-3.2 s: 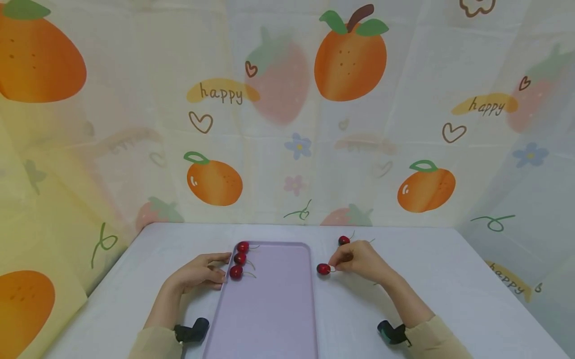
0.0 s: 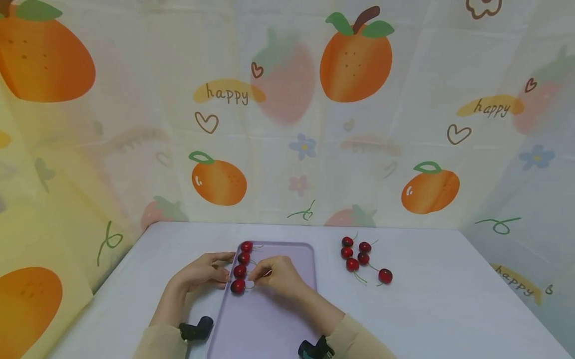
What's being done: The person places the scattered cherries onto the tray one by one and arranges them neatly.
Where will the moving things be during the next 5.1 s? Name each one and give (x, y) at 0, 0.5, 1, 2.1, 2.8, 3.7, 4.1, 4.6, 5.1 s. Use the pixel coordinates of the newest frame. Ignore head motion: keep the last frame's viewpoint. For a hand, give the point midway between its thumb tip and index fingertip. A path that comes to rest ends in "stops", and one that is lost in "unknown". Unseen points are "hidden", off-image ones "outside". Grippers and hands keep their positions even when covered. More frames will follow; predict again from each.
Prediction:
right hand: (249, 280) (248, 281) (248, 276) (278, 242) (346, 229) (381, 262) (379, 271) stops

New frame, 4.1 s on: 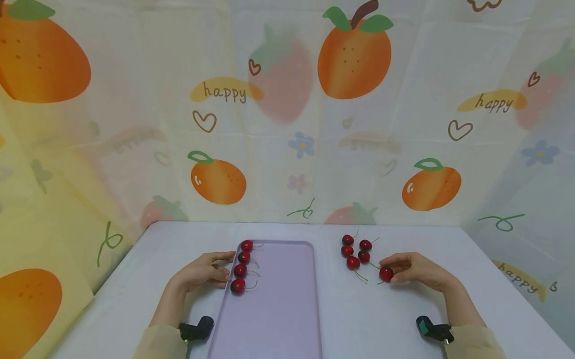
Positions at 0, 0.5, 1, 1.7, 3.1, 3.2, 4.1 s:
red cherry: (386, 274) (386, 274) (387, 272) (380, 259) (308, 251) (302, 250) (252, 273)
right hand: (380, 269) (378, 274) (378, 271) (372, 259) (304, 250) (298, 250) (247, 271)

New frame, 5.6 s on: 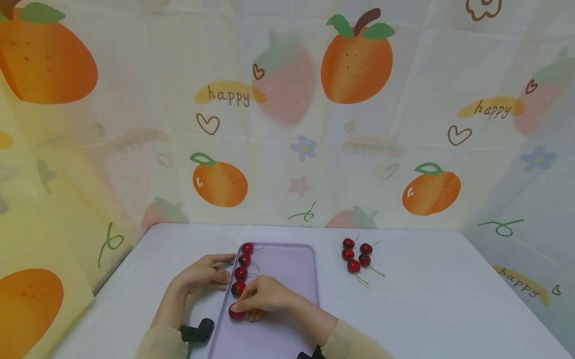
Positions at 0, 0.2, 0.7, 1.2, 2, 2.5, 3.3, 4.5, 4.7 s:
right hand: (231, 308) (231, 307) (231, 304) (236, 300) (263, 271) (301, 251) (354, 247) (375, 272) (375, 272)

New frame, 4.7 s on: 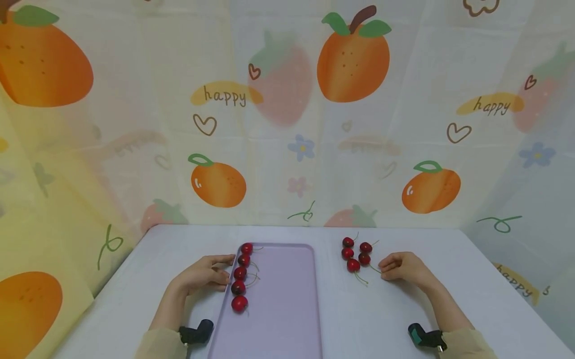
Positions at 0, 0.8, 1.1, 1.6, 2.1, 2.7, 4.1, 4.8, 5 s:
dark red cherry: (365, 259) (363, 261) (362, 260) (363, 257) (362, 246) (344, 242) (290, 245) (278, 250) (279, 250)
right hand: (374, 271) (374, 269) (374, 265) (376, 256) (377, 246) (360, 240) (305, 240) (292, 244) (293, 244)

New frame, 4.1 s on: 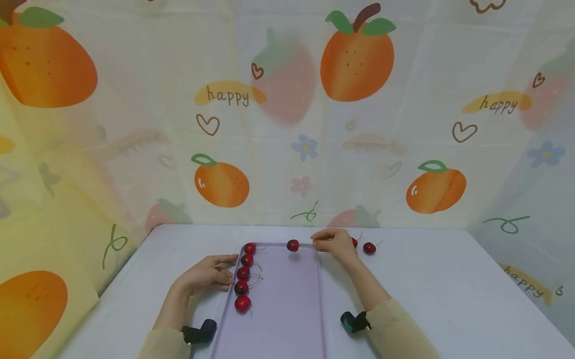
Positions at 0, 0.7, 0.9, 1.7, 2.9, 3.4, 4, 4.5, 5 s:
dark red cherry: (293, 245) (281, 250) stops
right hand: (308, 240) (295, 244) (296, 244) (298, 247) (324, 240) (352, 244) (364, 260) (362, 277) (362, 282)

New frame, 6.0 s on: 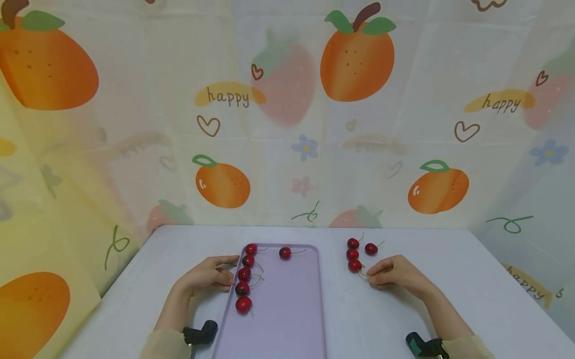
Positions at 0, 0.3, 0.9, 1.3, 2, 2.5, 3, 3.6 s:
red cherry: (355, 265) (352, 263) (336, 257) (323, 257) (295, 262) (281, 268) stops
right hand: (362, 276) (360, 274) (346, 268) (334, 267) (307, 269) (293, 271) (296, 268) (297, 265)

